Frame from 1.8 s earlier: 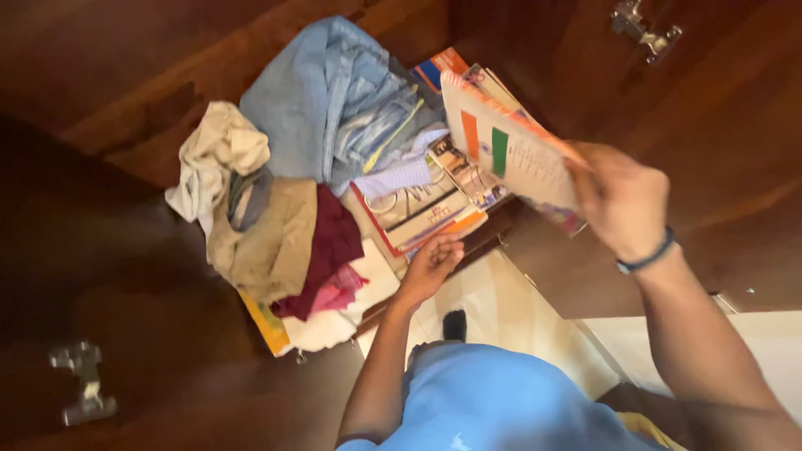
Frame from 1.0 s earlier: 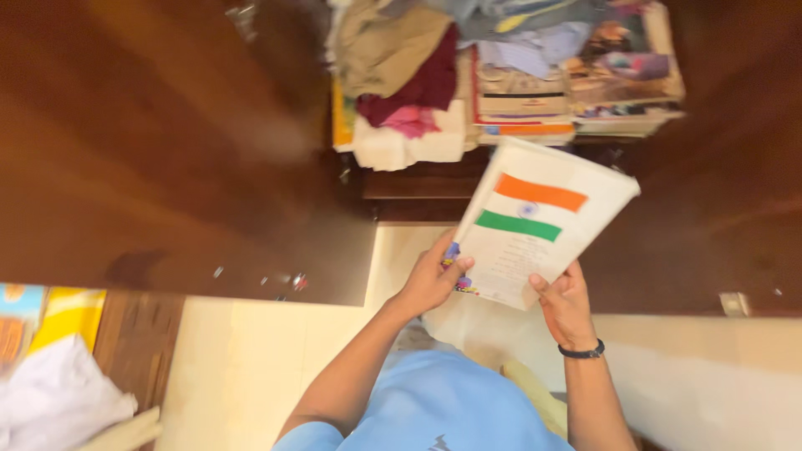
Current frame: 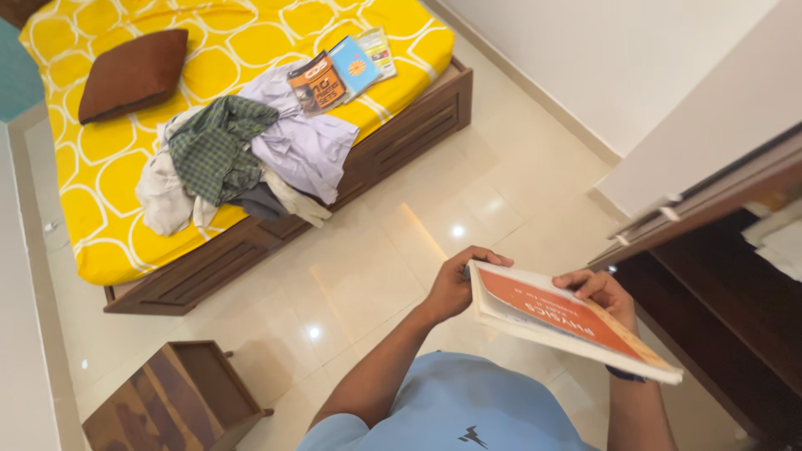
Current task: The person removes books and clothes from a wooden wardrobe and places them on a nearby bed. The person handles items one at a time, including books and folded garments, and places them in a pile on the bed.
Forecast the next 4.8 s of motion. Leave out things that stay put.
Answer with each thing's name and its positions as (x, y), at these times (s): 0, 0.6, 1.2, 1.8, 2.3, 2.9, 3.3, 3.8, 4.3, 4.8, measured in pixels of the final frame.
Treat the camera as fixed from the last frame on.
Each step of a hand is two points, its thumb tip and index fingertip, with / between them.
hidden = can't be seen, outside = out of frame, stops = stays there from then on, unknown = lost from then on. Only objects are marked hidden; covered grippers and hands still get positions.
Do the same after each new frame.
white textbook with Indian flag cover: (566, 323) (438, 193) (363, 81) (310, 6) outside outside stops
left hand: (497, 276)/(498, 263) (427, 232)/(427, 226) (365, 145)/(365, 142) (324, 74)/(322, 72) outside (342, 26)/(333, 23) (342, 25)/(335, 23) (351, 45)/(350, 45) (353, 63)/(358, 61) (395, 115)/(406, 114)
right hand: (572, 302)/(578, 295) (481, 225)/(484, 219) (412, 128)/(416, 128) (365, 66)/(371, 51) outside (372, 5)/outside (364, 9)/(373, 3) (374, 22)/(376, 19) (378, 34)/(378, 35) (413, 151)/(417, 151)

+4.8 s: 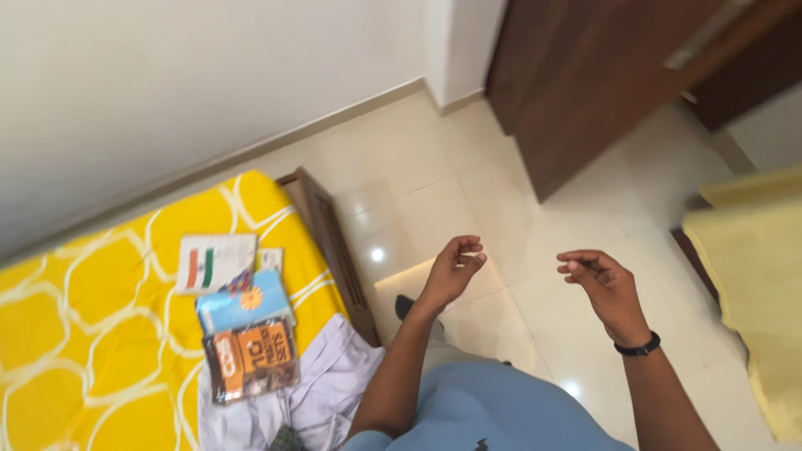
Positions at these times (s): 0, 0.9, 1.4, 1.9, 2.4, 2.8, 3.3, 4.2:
left hand: (483, 256)/(478, 241) (751, 306)/(750, 292) outside outside outside outside outside outside
right hand: (572, 264)/(565, 257) outside outside outside outside outside outside outside

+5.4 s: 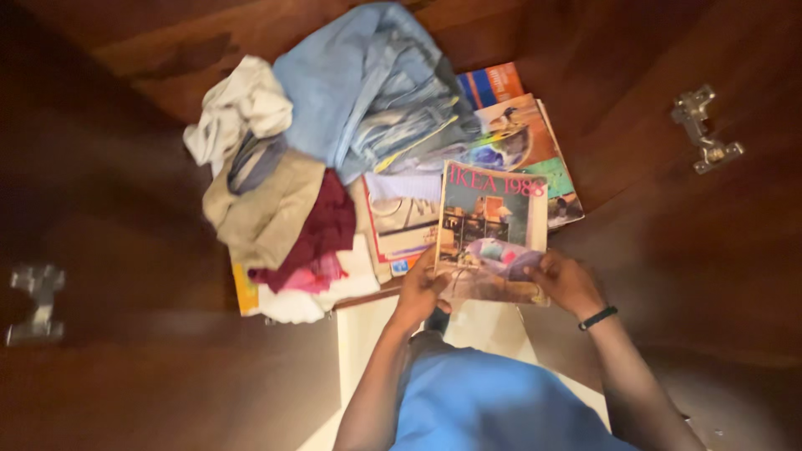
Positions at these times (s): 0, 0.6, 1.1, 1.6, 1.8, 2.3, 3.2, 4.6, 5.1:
IKEA 1988 catalogue: (493, 233) (421, 317) (314, 426) outside outside outside outside outside outside
left hand: (448, 277)/(443, 243) (399, 420)/(371, 382) outside outside outside outside outside outside outside
right hand: (528, 271)/(545, 270) (474, 335)/(459, 307) (350, 423)/(343, 422) outside outside outside outside outside outside

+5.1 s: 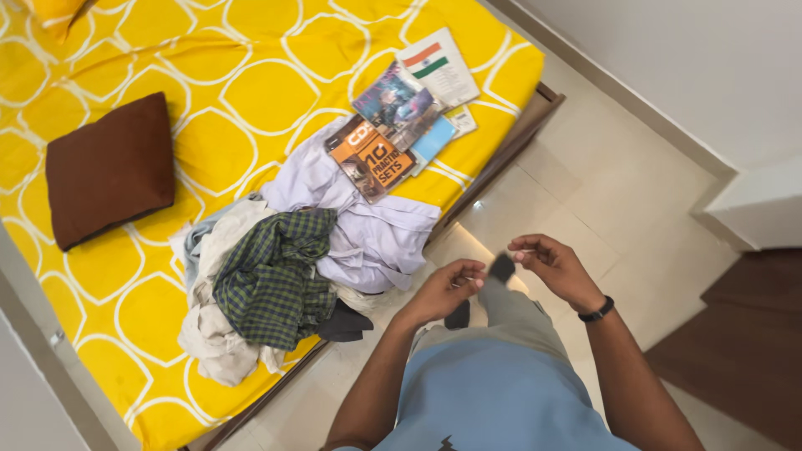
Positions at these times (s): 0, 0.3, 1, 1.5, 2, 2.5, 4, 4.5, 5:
left hand: (481, 284)/(484, 268) (551, 339)/(556, 323) outside outside outside outside outside outside outside
right hand: (520, 256)/(513, 243) (615, 345)/(611, 326) outside outside outside outside outside outside outside

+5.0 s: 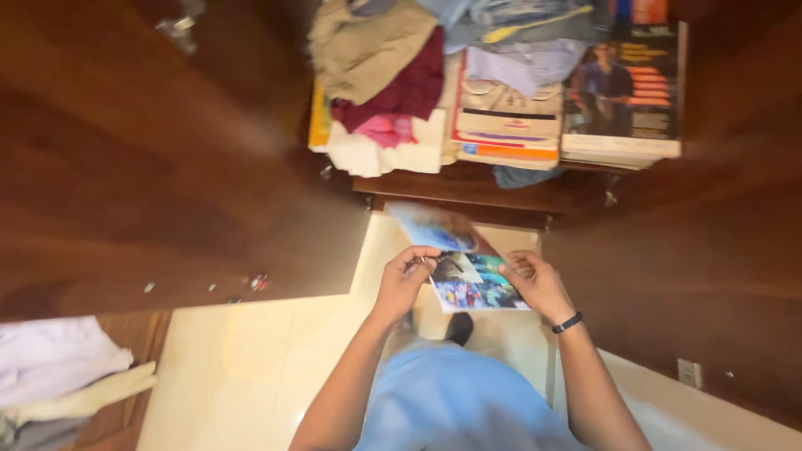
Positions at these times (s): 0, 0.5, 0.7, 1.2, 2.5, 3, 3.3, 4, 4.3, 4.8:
booklet with Earth picture collage: (461, 261) (369, 328) (330, 363) (168, 363) outside outside outside outside stops
left hand: (432, 262)/(438, 255) (303, 347)/(314, 337) (251, 390)/(266, 377) outside/(120, 446) outside outside outside outside outside outside
right hand: (501, 269)/(511, 258) (379, 320)/(393, 300) (336, 356)/(353, 340) (193, 376)/(188, 356) (8, 341)/(21, 320) outside outside outside outside outside

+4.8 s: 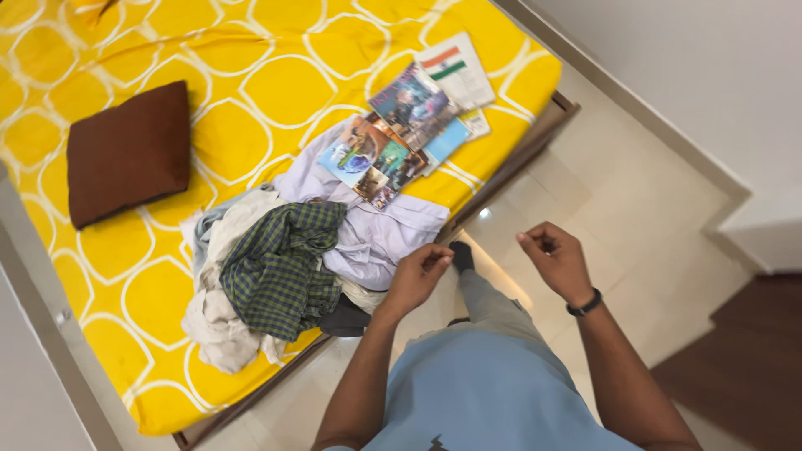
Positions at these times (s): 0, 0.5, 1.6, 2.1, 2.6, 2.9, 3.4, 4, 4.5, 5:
left hand: (448, 261)/(449, 254) (570, 375)/(570, 368) outside outside outside outside outside outside outside outside
right hand: (520, 238)/(525, 245) (643, 401)/(638, 405) outside outside outside outside outside outside outside outside

